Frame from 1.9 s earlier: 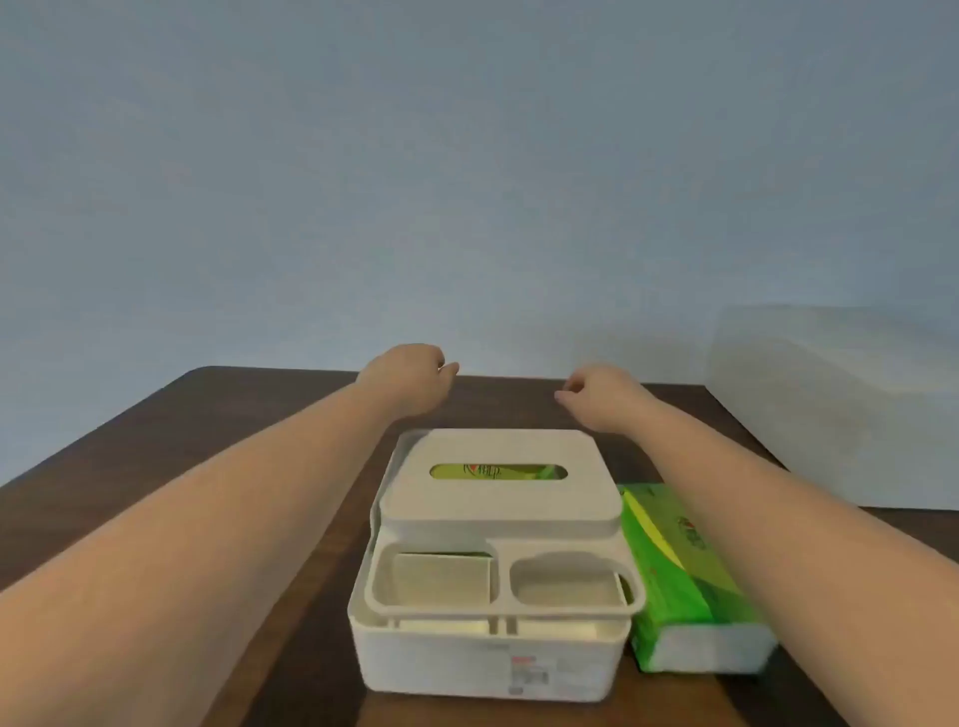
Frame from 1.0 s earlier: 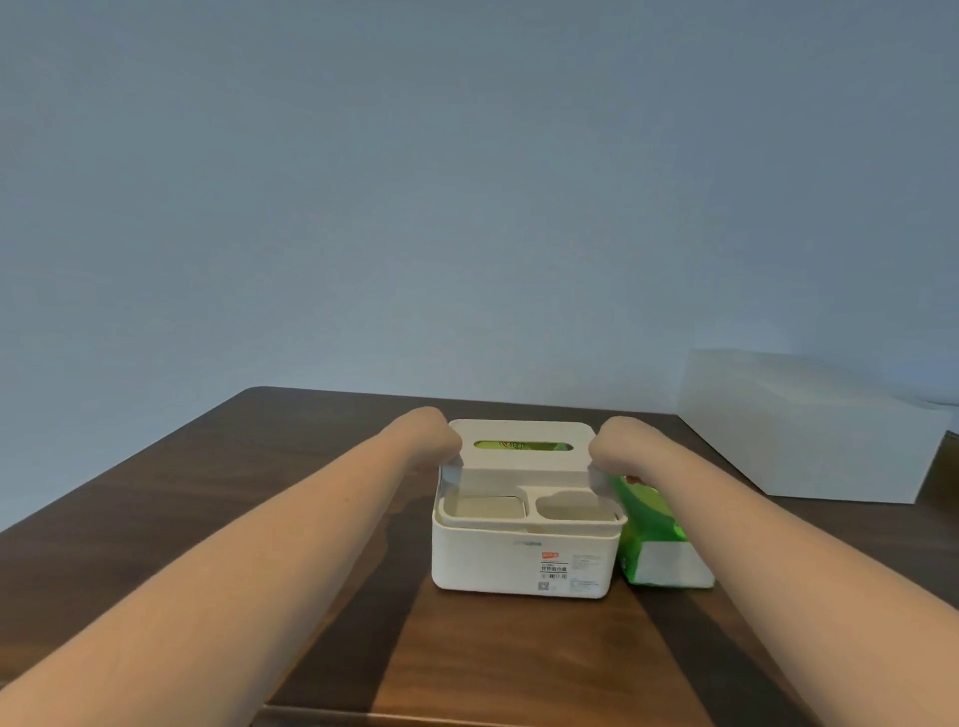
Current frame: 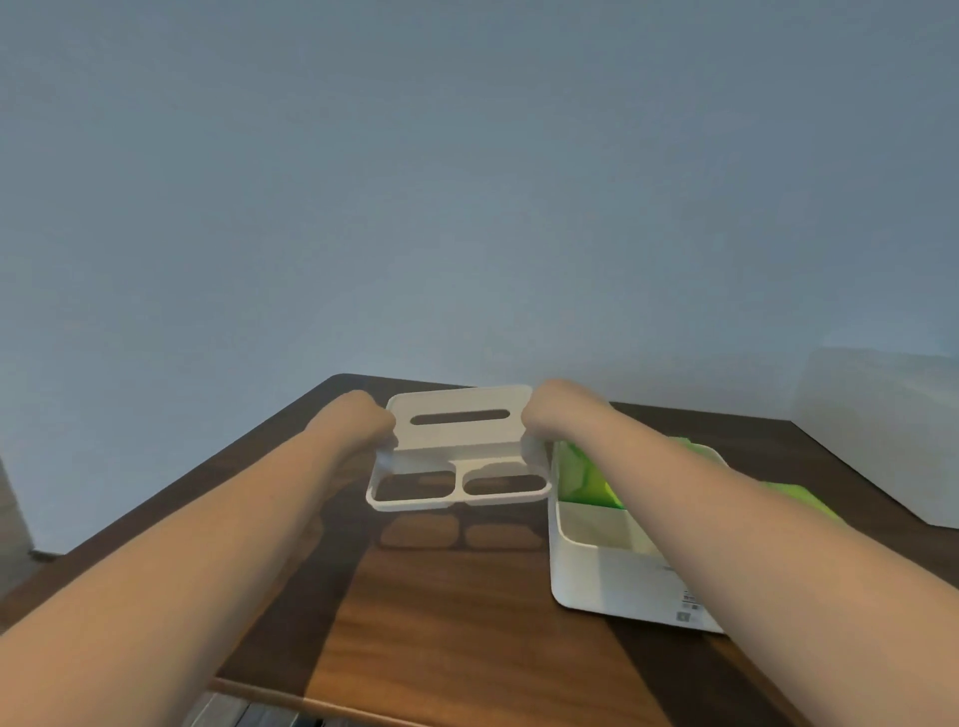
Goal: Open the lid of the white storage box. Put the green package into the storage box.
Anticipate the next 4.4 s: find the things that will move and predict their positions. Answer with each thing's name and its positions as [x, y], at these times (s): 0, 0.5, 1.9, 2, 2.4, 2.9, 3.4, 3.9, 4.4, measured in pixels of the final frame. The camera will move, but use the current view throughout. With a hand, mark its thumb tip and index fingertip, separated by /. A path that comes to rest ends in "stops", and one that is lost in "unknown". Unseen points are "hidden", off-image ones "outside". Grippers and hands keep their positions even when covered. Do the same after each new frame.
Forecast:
white slotted box lid: [460, 442] [425, 470] [474, 494] stops
flat crumpled green tissue package: [599, 480] [599, 480] [599, 480] [599, 480] [639, 427] [589, 393] [580, 433] [548, 445] [548, 445]
full green tissue package: [802, 501] [802, 501] [802, 501] [802, 501] [802, 501] [808, 558] [759, 435] [661, 468] [649, 482]
left hand: [383, 441]/[378, 438] [357, 463]/[350, 457] [604, 440]/[586, 427] [608, 470]/[587, 434] [595, 397]/[594, 401] [537, 376]/[543, 379] [533, 425]/[527, 415] [488, 426]/[493, 428] [427, 433]/[429, 433]
right hand: [541, 433]/[544, 435] [495, 465]/[506, 469] [729, 432]/[720, 429] [734, 459]/[735, 447] [744, 504]/[761, 486] [726, 509]/[760, 474] [719, 420]/[730, 361] [633, 491]/[574, 426] [598, 487]/[571, 443]

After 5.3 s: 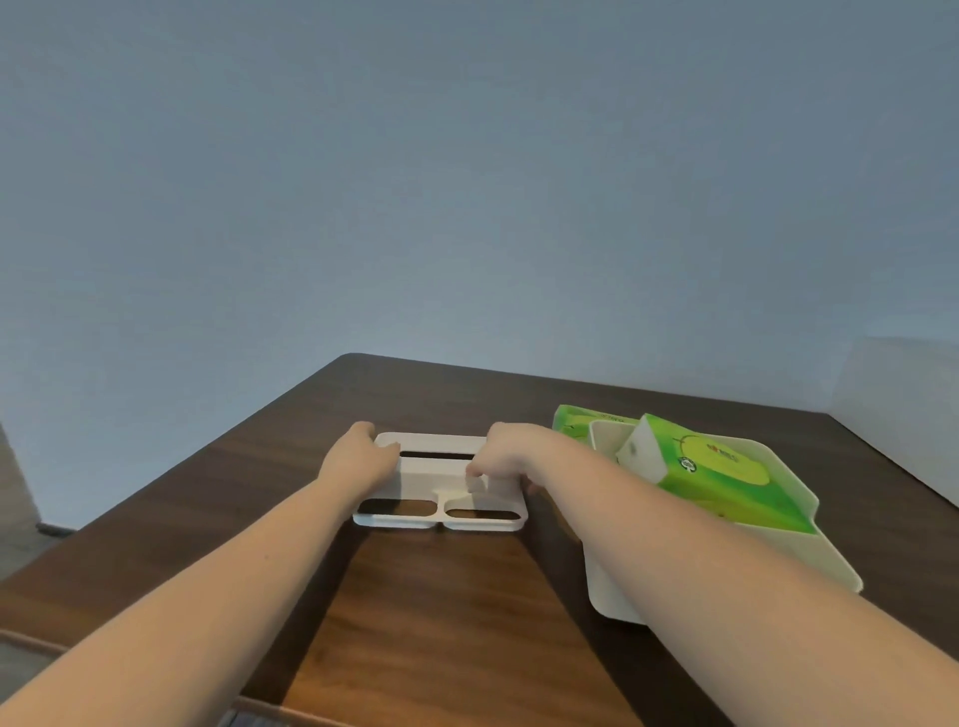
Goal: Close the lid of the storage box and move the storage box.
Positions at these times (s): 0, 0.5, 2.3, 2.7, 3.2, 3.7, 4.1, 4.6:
white slotted box lid: [441, 475] [478, 423] [677, 483] [678, 484] [704, 484] stops
white storage box: [719, 543] [719, 543] [719, 543] [719, 543] [713, 565] [711, 567] [713, 567] [720, 568]
left hand: [388, 442]/[365, 422] [434, 393]/[388, 372] [589, 425]/[589, 408] [590, 439]/[591, 419] [616, 465]/[621, 495] [609, 491]/[628, 503] [610, 502]/[635, 521] [604, 513]/[612, 543]
right hand: [476, 464]/[490, 452] [551, 391]/[557, 391] [787, 476]/[755, 440] [781, 476]/[752, 442] [814, 494]/[778, 507] [824, 530]/[787, 530] [821, 543]/[795, 549] [826, 595]/[799, 576]

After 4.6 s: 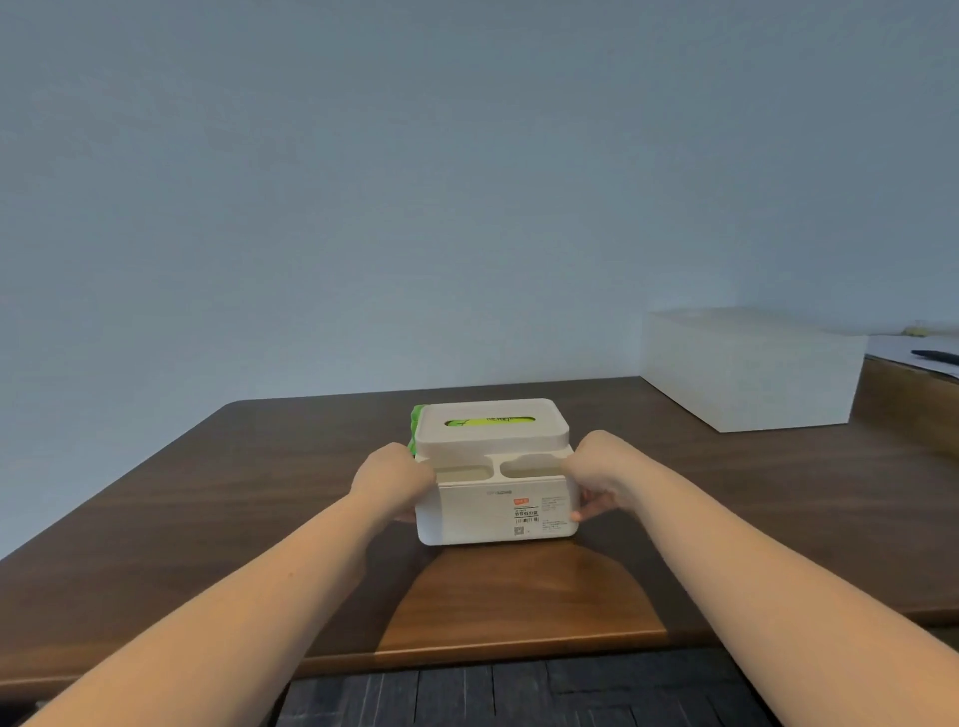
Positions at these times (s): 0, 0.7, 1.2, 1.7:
white slotted box lid: [491, 438] [619, 386] [617, 351] [618, 351]
white storage box: [496, 487] [620, 426] [620, 382] [620, 380]
full green tissue package: [490, 421] [610, 373] [609, 342] [611, 345]
left hand: [416, 469]/[419, 488] [557, 403]/[554, 421] [571, 375]/[576, 383] [575, 367]/[580, 383]
right hand: [571, 490]/[560, 484] [682, 412]/[674, 409] [670, 366]/[663, 368] [668, 366]/[664, 368]

